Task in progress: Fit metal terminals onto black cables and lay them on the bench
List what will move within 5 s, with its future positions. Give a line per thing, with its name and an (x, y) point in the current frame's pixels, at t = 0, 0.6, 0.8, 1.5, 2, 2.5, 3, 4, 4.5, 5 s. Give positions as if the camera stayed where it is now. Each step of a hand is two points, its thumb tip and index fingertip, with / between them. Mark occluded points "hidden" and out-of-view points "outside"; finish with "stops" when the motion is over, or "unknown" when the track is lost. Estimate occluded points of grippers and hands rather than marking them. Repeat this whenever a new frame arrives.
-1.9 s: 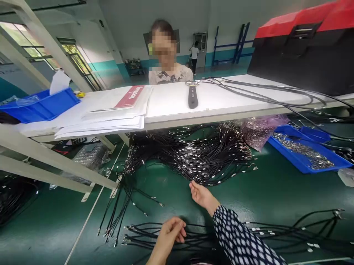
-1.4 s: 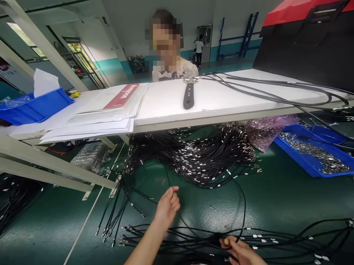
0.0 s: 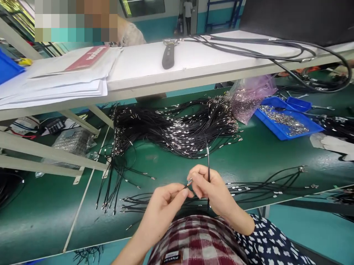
black cable with metal terminals: (209, 193) (209, 196) (207, 187) (180, 194) (195, 188) (186, 228) (195, 209) (183, 212) (205, 192) (215, 183)
left hand: (189, 189)/(194, 199) (188, 193)/(193, 202) (185, 189)/(183, 209) (162, 150)/(173, 156) (198, 197)/(193, 211) (180, 172)/(183, 175) (174, 170)/(171, 177) (191, 174)/(185, 185) unknown
right hand: (192, 172)/(190, 181) (190, 175)/(195, 189) (189, 178)/(192, 191) (179, 213)/(174, 227) (194, 157)/(186, 161) (182, 189)/(175, 206) (184, 196)/(187, 204) (189, 189)/(188, 199) unknown

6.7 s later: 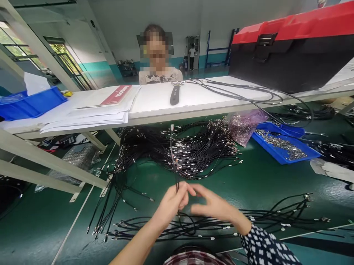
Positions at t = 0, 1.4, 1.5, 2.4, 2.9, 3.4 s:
black cable with metal terminals: (178, 202) (195, 221) (195, 221) (194, 234) (180, 230) (181, 230)
left hand: (189, 184)/(195, 197) (187, 205)/(188, 218) (188, 203)/(188, 219) (186, 187)/(179, 198) (185, 189)/(181, 196) (189, 192)/(186, 191)
right hand: (190, 215)/(185, 191) (185, 188)/(196, 200) (183, 189)/(193, 201) (182, 206)/(179, 210) (183, 207)/(180, 212) (184, 203)/(185, 217)

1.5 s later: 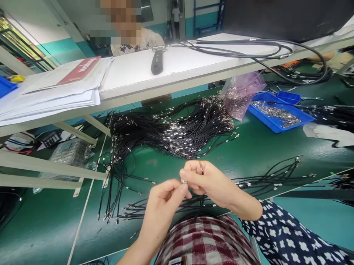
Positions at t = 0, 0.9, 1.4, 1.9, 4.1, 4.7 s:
black cable with metal terminals: (196, 200) (196, 213) (181, 211) (182, 211) (220, 179) hidden
left hand: (187, 184)/(189, 199) (183, 168)/(176, 181) (182, 170)/(178, 178) (187, 173)/(184, 172) (156, 175)/(156, 179) (204, 173)/(204, 181)
right hand: (180, 171)/(193, 181) (180, 189)/(178, 192) (182, 189)/(179, 194) (183, 185)/(185, 198) (264, 149)/(265, 150) (206, 161)/(195, 170)

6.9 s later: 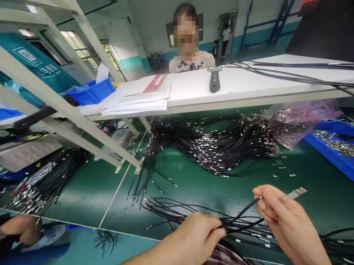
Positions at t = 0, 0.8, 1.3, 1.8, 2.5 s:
black cable with metal terminals: (237, 219) (243, 229) (241, 230) (238, 228) (245, 246)
left hand: (227, 232)/(230, 244) (231, 212)/(236, 229) (228, 207)/(228, 228) (223, 184)/(223, 187) (233, 188)/(233, 190)
right hand: (262, 188)/(254, 192) (227, 192)/(237, 209) (228, 196)/(237, 213) (239, 190)/(235, 203) (232, 202)/(227, 222)

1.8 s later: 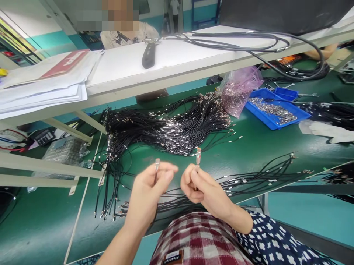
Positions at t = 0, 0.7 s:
black cable with metal terminals: (191, 206) (198, 219)
left hand: (174, 171)/(177, 172) (184, 171)/(187, 172)
right hand: (190, 170)/(189, 183) (187, 183)/(185, 203)

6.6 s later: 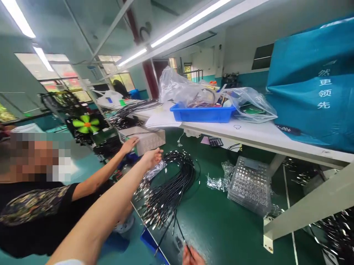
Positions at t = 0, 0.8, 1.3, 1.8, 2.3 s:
black cable with metal terminals: (177, 219) (180, 197) (187, 180) stops
left hand: (166, 145)/(168, 148) (182, 209)/(183, 217) (169, 226)/(173, 228) (153, 222)/(155, 219) (150, 218)/(151, 221)
right hand: (185, 232)/(189, 236) (183, 220)/(180, 228) (185, 189)/(186, 191) (187, 190)/(188, 191) (188, 190)/(189, 192)

